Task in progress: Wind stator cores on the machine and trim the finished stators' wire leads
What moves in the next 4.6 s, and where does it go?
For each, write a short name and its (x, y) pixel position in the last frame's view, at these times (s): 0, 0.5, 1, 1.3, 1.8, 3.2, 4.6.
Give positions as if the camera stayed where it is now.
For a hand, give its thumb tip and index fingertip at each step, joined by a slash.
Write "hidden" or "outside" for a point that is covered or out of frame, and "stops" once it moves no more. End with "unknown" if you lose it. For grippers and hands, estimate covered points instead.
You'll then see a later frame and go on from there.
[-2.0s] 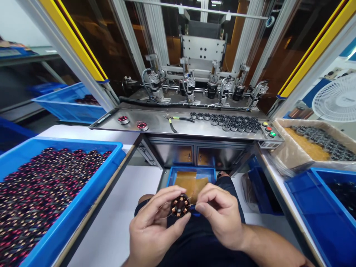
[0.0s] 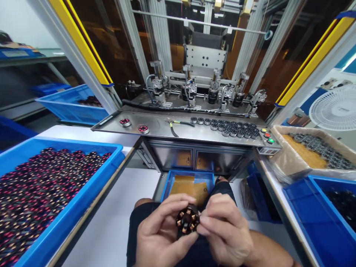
copper-wound stator: (188, 220) (190, 209) (191, 204) (190, 218) (190, 207) (195, 218) (198, 200)
left hand: (195, 232)/(188, 207) (185, 233)/(187, 193) (169, 221)/(185, 205) (160, 225)/(183, 204) (177, 235)/(176, 212) (183, 207)/(203, 215) (195, 208)/(204, 195)
right hand: (203, 229)/(201, 222) (206, 212)/(199, 215) (206, 201)/(202, 209) (204, 212)/(199, 218) (206, 202)/(202, 211) (204, 214)/(201, 221) (212, 194)/(209, 202)

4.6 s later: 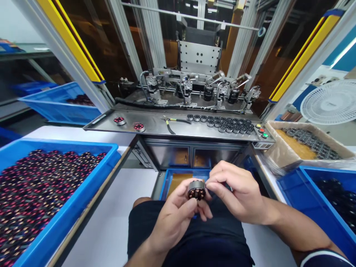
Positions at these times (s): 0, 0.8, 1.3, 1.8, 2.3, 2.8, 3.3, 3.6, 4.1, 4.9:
copper-wound stator: (196, 191) (188, 185) (188, 191) (198, 197) (191, 195) (191, 199) (193, 206) (163, 200) (139, 190) (174, 188)
green-and-black cutting pliers: (171, 122) (171, 122) (171, 122) (171, 122) (171, 122) (171, 122) (171, 122) (171, 122) (169, 122) (208, 217)
left hand: (194, 199)/(202, 186) (190, 198)/(183, 186) (188, 205)/(182, 192) (193, 210)/(188, 185) (191, 205)/(190, 184) (194, 209)/(192, 191) (190, 218)/(194, 203) (163, 208)/(161, 193) (132, 193)/(132, 186) (175, 195)/(171, 180)
right hand: (210, 184)/(207, 191) (199, 188)/(200, 198) (207, 193)/(192, 205) (199, 205)/(202, 188) (197, 214)/(202, 208) (203, 200)/(209, 206) (200, 196)/(202, 202) (183, 150)/(188, 151) (165, 126)/(168, 121) (209, 231)/(198, 202)

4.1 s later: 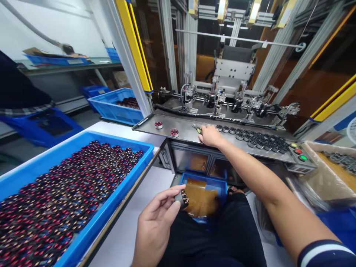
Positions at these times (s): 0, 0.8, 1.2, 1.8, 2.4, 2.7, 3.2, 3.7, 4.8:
copper-wound stator: (182, 199) (214, 204) (217, 214) (215, 214) (216, 217) (217, 217) (222, 222) stops
green-and-black cutting pliers: (200, 131) (246, 245) (246, 250) (244, 243) (244, 246) (247, 243) (251, 246) (253, 225) (267, 262)
left hand: (177, 201)/(176, 193) (218, 213)/(215, 196) (222, 223)/(219, 204) (219, 222)/(216, 205) (216, 223)/(217, 215) (220, 223)/(220, 216) (226, 229)/(228, 223) (221, 230)/(222, 212) (212, 231)/(225, 225)
right hand: (197, 136)/(199, 130) (245, 261)/(237, 225) outside/(237, 230) (245, 259)/(233, 225) (245, 264)/(234, 225) (247, 258)/(236, 224) (249, 262)/(238, 223) (253, 245)/(238, 210) outside/(249, 243)

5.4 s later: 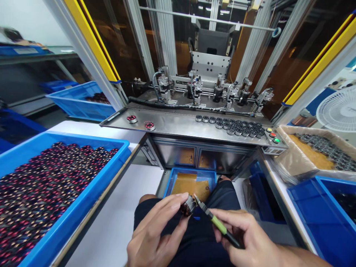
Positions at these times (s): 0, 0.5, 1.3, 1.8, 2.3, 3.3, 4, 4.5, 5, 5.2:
copper-wound stator: (188, 205) (170, 204) (113, 120) (119, 121) (123, 122) stops
red-wound stator: (149, 126) (149, 126) (149, 126) (149, 126) (150, 124) (189, 218) (197, 210) (194, 205) (198, 206) (199, 208)
green-and-black cutting pliers: (218, 223) (223, 205) (179, 120) (174, 120) (174, 119) (179, 122) stops
left hand: (181, 217)/(178, 206) (157, 209)/(169, 182) (116, 114)/(109, 111) (136, 119)/(132, 114) (151, 119)/(153, 115) (188, 227)/(167, 206) (192, 220)/(185, 194) (199, 215)/(191, 189) (200, 213)/(199, 196) (199, 215)/(200, 200)
right hand: (225, 247)/(201, 217) (223, 230)/(213, 197) (178, 126)/(179, 119) (174, 124)/(178, 120) (171, 122)/(174, 118) (222, 245)/(213, 239) (217, 210)/(213, 219) (205, 227)/(215, 230) (208, 227)/(215, 214) (209, 215)/(214, 217)

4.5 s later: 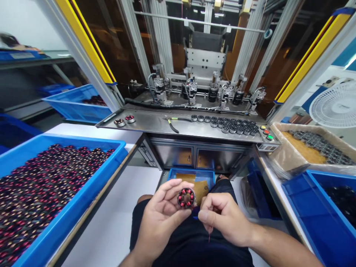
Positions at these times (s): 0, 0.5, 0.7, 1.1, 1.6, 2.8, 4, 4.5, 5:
red-wound stator: (186, 198) (191, 200) (191, 201) (188, 202) (186, 199) (187, 201) (193, 208) (195, 204) (194, 196)
left hand: (190, 206)/(183, 182) (192, 206)/(190, 189) (191, 208)/(190, 192) (192, 208)/(189, 189) (189, 205)/(187, 189) (191, 207)/(190, 190) (198, 216)/(196, 191) (202, 214)/(198, 191) (200, 214)/(190, 181)
right hand: (195, 217)/(205, 221) (198, 217)/(205, 205) (199, 206)/(205, 208) (198, 206)/(201, 202) (198, 193)/(199, 191) (202, 196)/(203, 203) (198, 225)/(195, 213) (213, 212)/(211, 201) (209, 196)/(203, 201)

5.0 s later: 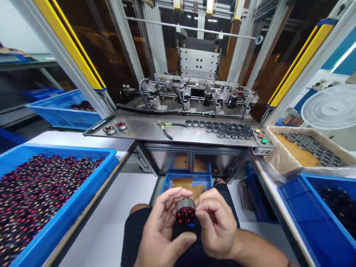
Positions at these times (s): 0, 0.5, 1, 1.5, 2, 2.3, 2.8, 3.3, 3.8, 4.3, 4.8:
red-wound stator: (186, 211) (188, 201) (192, 212) (191, 213) (189, 216) (189, 220) (191, 220) (193, 216) (190, 210) (188, 220) (189, 223)
left hand: (192, 232)/(182, 194) (173, 212)/(187, 196) (182, 218)/(195, 210) (194, 224)/(186, 203) (189, 224)/(186, 205) (181, 226)/(187, 212) (185, 215)/(197, 216) (187, 217)/(194, 207) (186, 215)/(189, 202) (180, 202)/(199, 224) (168, 210)/(188, 202)
right hand: (201, 213)/(194, 218) (203, 200)/(197, 207) (206, 215)/(198, 215) (201, 202)/(201, 216) (197, 202)/(198, 216) (197, 204)/(197, 216) (205, 221)/(197, 222) (202, 236)/(201, 205) (203, 212)/(197, 213) (201, 219)/(195, 222) (205, 209)/(201, 218)

